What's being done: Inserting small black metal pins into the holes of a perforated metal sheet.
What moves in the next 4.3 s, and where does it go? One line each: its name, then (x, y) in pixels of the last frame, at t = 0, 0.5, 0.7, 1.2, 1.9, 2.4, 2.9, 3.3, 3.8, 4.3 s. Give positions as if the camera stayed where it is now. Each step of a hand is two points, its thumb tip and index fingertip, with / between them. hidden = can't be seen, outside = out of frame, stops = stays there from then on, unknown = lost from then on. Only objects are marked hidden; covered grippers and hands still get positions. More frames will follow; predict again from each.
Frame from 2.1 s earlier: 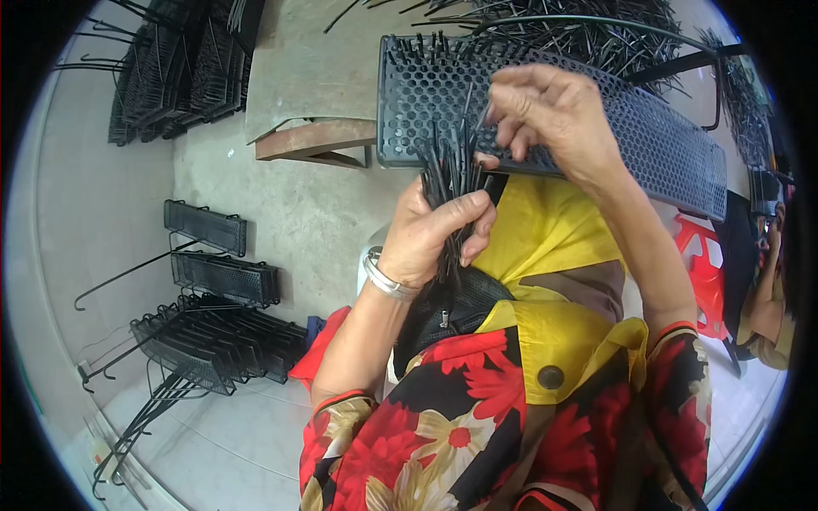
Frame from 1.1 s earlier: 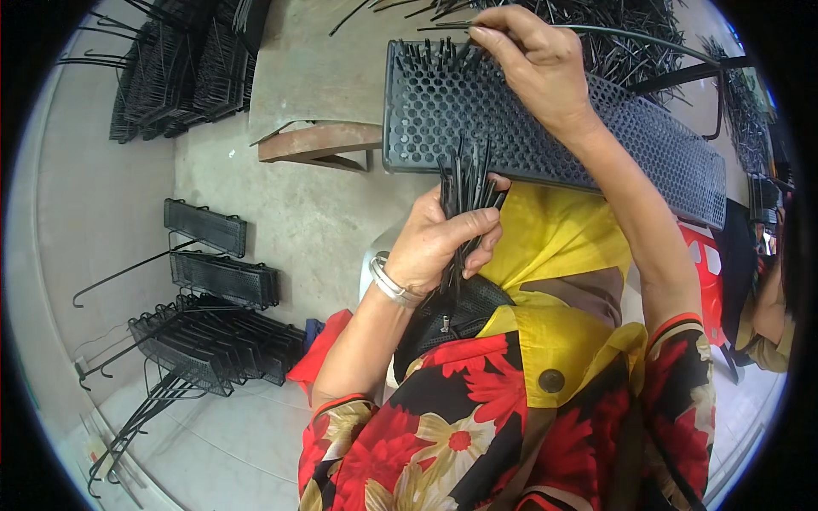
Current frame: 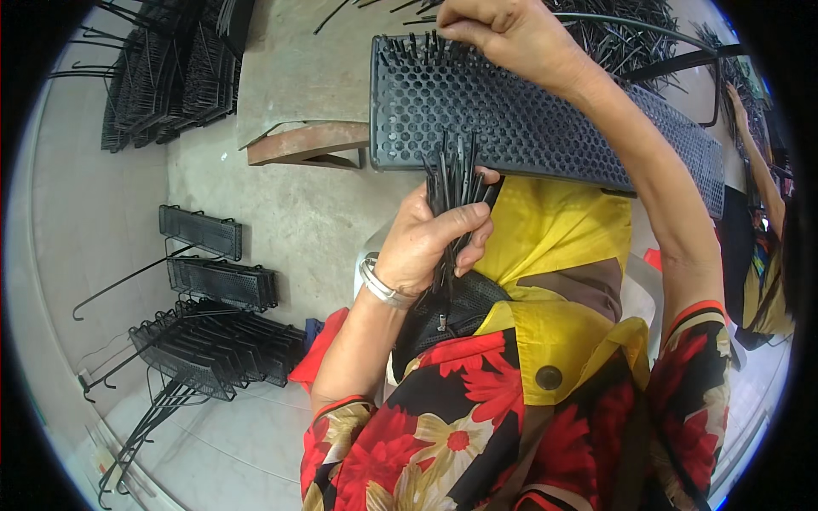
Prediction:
bundle of black metal pins: (455, 202) (446, 196) (442, 193) (436, 168) (490, 167) (493, 182) (466, 195) (470, 209) (464, 203) (458, 212)
few black metal pins: (435, 43) (420, 47) (410, 48) hidden hidden hidden hidden hidden hidden hidden
black metal pin: hidden hidden hidden hidden hidden hidden (543, 147) (486, 51) (470, 44) hidden
left hand: (485, 210)/(491, 179) (476, 203)/(484, 176) (469, 194)/(477, 171) (496, 154)/(462, 129) (532, 164)/(524, 155) (526, 171)/(523, 168) (488, 181)/(500, 191) (494, 203)/(501, 198) (490, 198)/(487, 191) (486, 201)/(487, 196)
right hand: (452, 34)/(450, 24) (449, 39)/(450, 38) (443, 53)/(439, 41) (509, 175)/(463, 193) (562, 177)/(497, 183) (549, 190)/(520, 199) (575, 113)/(568, 115) (510, 41)/(511, 35) (473, 68)/(490, 60) (563, 63)/(561, 59)

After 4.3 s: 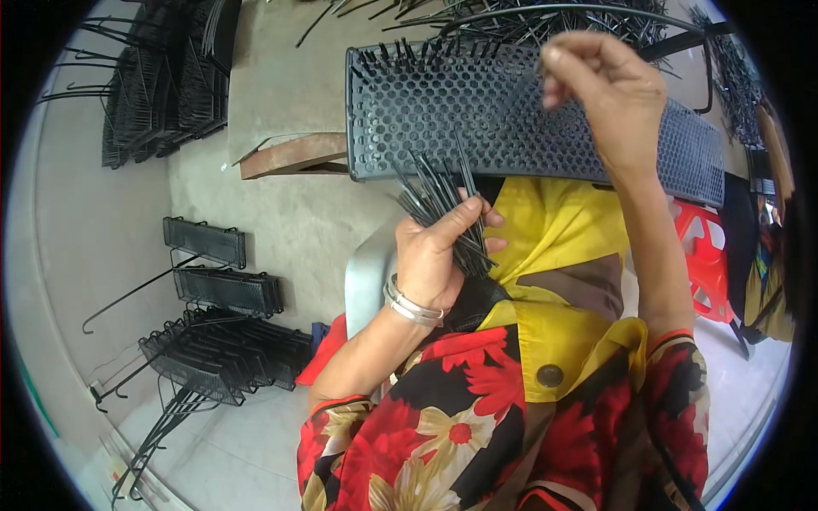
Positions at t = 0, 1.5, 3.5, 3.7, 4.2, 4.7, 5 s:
black metal pin: (530, 79) (452, 45) hidden hidden hidden hidden hidden
few black metal pins: hidden hidden (497, 55) (490, 53) (468, 58) (451, 44) (454, 51)
left hand: (475, 202)/(477, 197) (479, 205)/(475, 191) (460, 195)/(476, 192) (460, 195)/(479, 195) (479, 198)/(494, 204) stops
right hand: (546, 58)/(544, 54) (469, 47)/(461, 20) (525, 41)/(517, 28) (516, 46)/(507, 31) (486, 55)/(484, 45) (469, 32)/(478, 34) (467, 59)/(467, 50)

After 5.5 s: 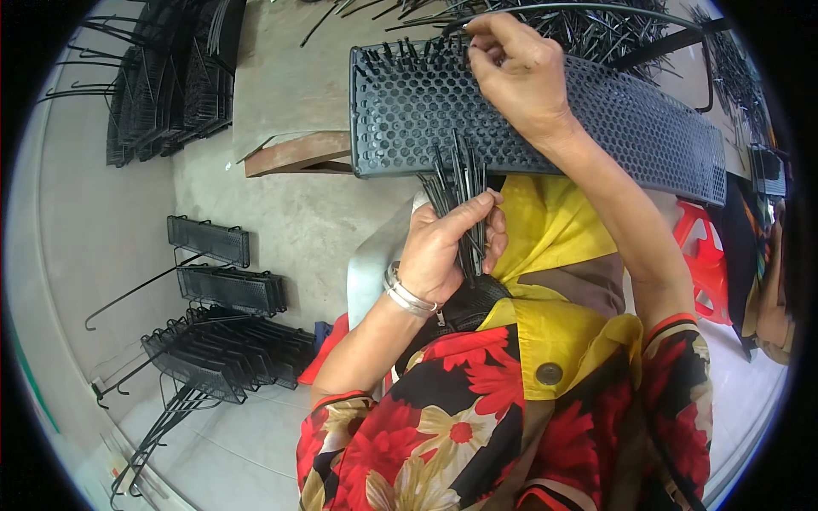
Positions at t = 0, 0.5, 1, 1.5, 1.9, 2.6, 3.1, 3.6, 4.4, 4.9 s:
bundle of black metal pins: (463, 204) (463, 203) (466, 207) (451, 205) (454, 204) (457, 210) (453, 206) (453, 211) (456, 208) (401, 211)
black metal pin: hidden hidden (507, 184) (506, 33) hidden hidden hidden hidden hidden hidden
black metal pin: hidden hidden hidden hidden hidden hidden (483, 168) (502, 50) hidden hidden
few black metal pins: hidden hidden hidden hidden hidden hidden hidden hidden (479, 175) (439, 144)
left hand: (485, 197)/(498, 203) (483, 197)/(499, 202) (491, 203)/(500, 204) (468, 193)/(481, 192) (469, 191)/(483, 192) (477, 200)/(486, 200) (478, 200)/(481, 199) (467, 196)/(480, 194) (483, 199)/(491, 192) (424, 193)/(430, 184)
right hand: (478, 46)/(472, 29) (476, 54)/(462, 39) (512, 152)/(511, 158) (540, 7)/(543, 6) (485, 90)/(482, 67) (572, 18)/(577, 9) (489, 115)/(488, 91) (529, 23)/(535, 6) (462, 148)/(459, 138) (446, 92)/(443, 92)

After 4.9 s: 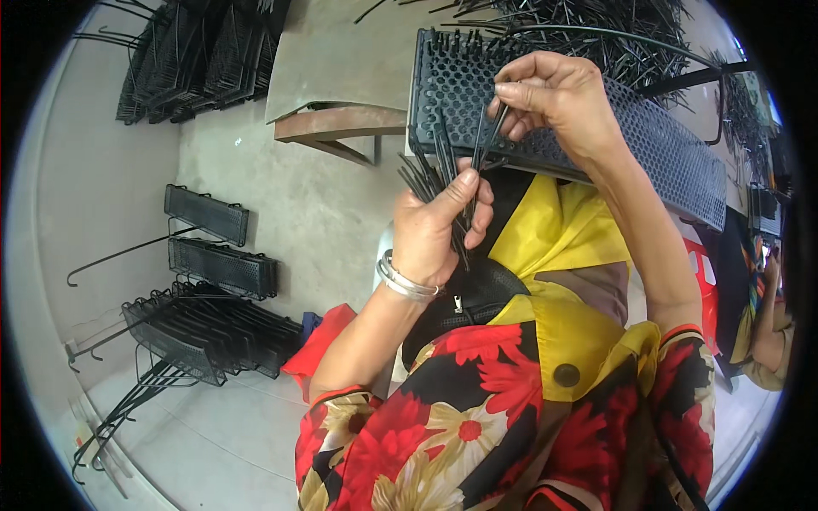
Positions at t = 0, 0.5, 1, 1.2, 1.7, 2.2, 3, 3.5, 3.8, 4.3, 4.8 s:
bundle of black metal pins: (444, 189) (425, 175) (440, 177) (411, 173) (432, 194) (430, 192) (452, 197) (449, 199) (453, 198) (431, 193) (435, 194)
few black metal pins: (489, 132) (482, 73) (483, 149) (496, 98) (455, 39) hidden hidden hidden hidden hidden hidden
few black metal pins: hidden hidden hidden hidden hidden hidden (489, 162) (480, 154) (486, 160) (488, 47) (479, 55)
left hand: (471, 174)/(474, 168) (443, 149)/(450, 153) (464, 163)/(470, 173) (424, 151)/(443, 164) (438, 163)/(455, 174) (435, 164)/(455, 175) (472, 178)/(498, 191) (468, 185)/(491, 194) (475, 184)/(498, 194) (445, 173)/(462, 168) (447, 169)/(465, 162)
right hand: (504, 86)/(499, 86) (517, 23)/(511, 18) (483, 92)/(477, 90) (513, 51)/(508, 48) (469, 20)/(464, 10) (444, 25)/(445, 29) (480, 124)/(468, 104) (490, 142)/(485, 131) (489, 126)/(485, 126) (520, 26)/(514, 16) (495, 48)/(493, 40)

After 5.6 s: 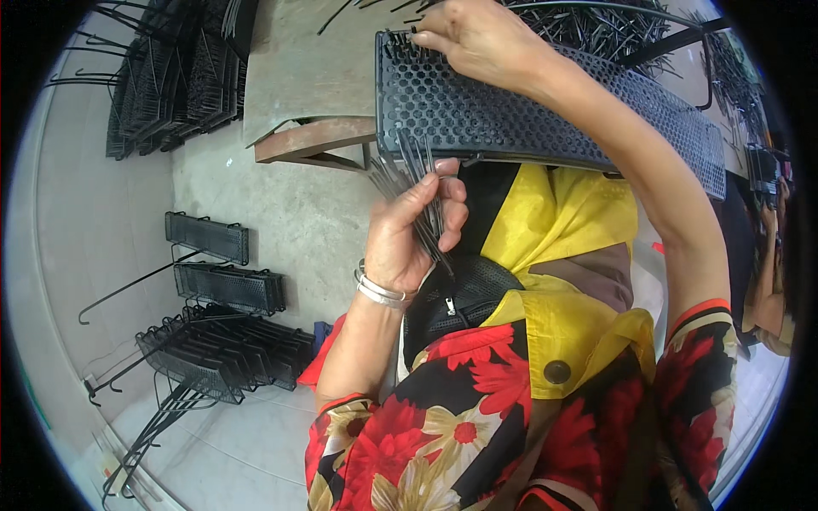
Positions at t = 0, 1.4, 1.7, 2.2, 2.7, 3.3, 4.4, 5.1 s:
bundle of black metal pins: (419, 197) (409, 199) (409, 195) (409, 199) (408, 200) (413, 197) (457, 183) (493, 213)
few black metal pins: hidden (458, 128) (419, 34) (404, 36) hidden hidden hidden hidden
left hand: (426, 178)/(451, 164) (427, 171)/(448, 168) (423, 172)/(446, 168) (422, 174)/(446, 170) (419, 173)/(444, 169) (427, 170)/(450, 164) (474, 152)/(490, 145) (515, 197)/(534, 204)
right hand: (425, 39)/(447, 44) (474, 70)/(466, 73) outside (419, 8)/(415, 3) (392, 47)/(400, 46) (404, 42)/(387, 38) (510, 171)/(474, 190) (509, 165)/(499, 156)

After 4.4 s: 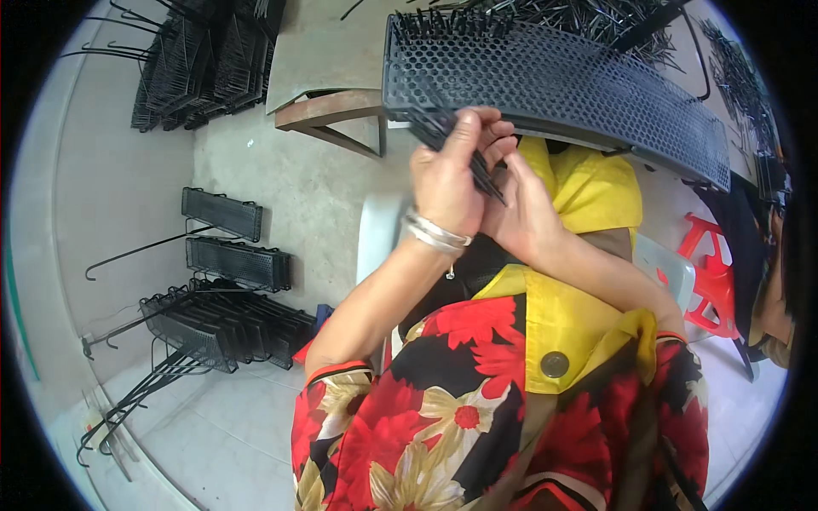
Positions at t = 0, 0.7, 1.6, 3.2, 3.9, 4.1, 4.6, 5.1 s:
bundle of black metal pins: (456, 149) (487, 174) (358, 117) (430, 145) stops
few black metal pins: hidden (494, 134) (500, 30) (458, 28) (407, 23) (409, 28) (406, 32) hidden
left hand: (470, 117)/(486, 114) (507, 157)/(528, 169) (386, 114)/(387, 108) (451, 136)/(464, 141) (448, 134)/(464, 138) (449, 134)/(466, 138) (446, 129)/(470, 128) (449, 130)/(471, 127)
right hand: (508, 142)/(473, 160) (501, 128)/(495, 123) (527, 17)/(523, 10) (489, 11)/outside (410, 8)/outside (420, 15)/(414, 5) (421, 24)/(417, 9) (421, 42)/(415, 27)

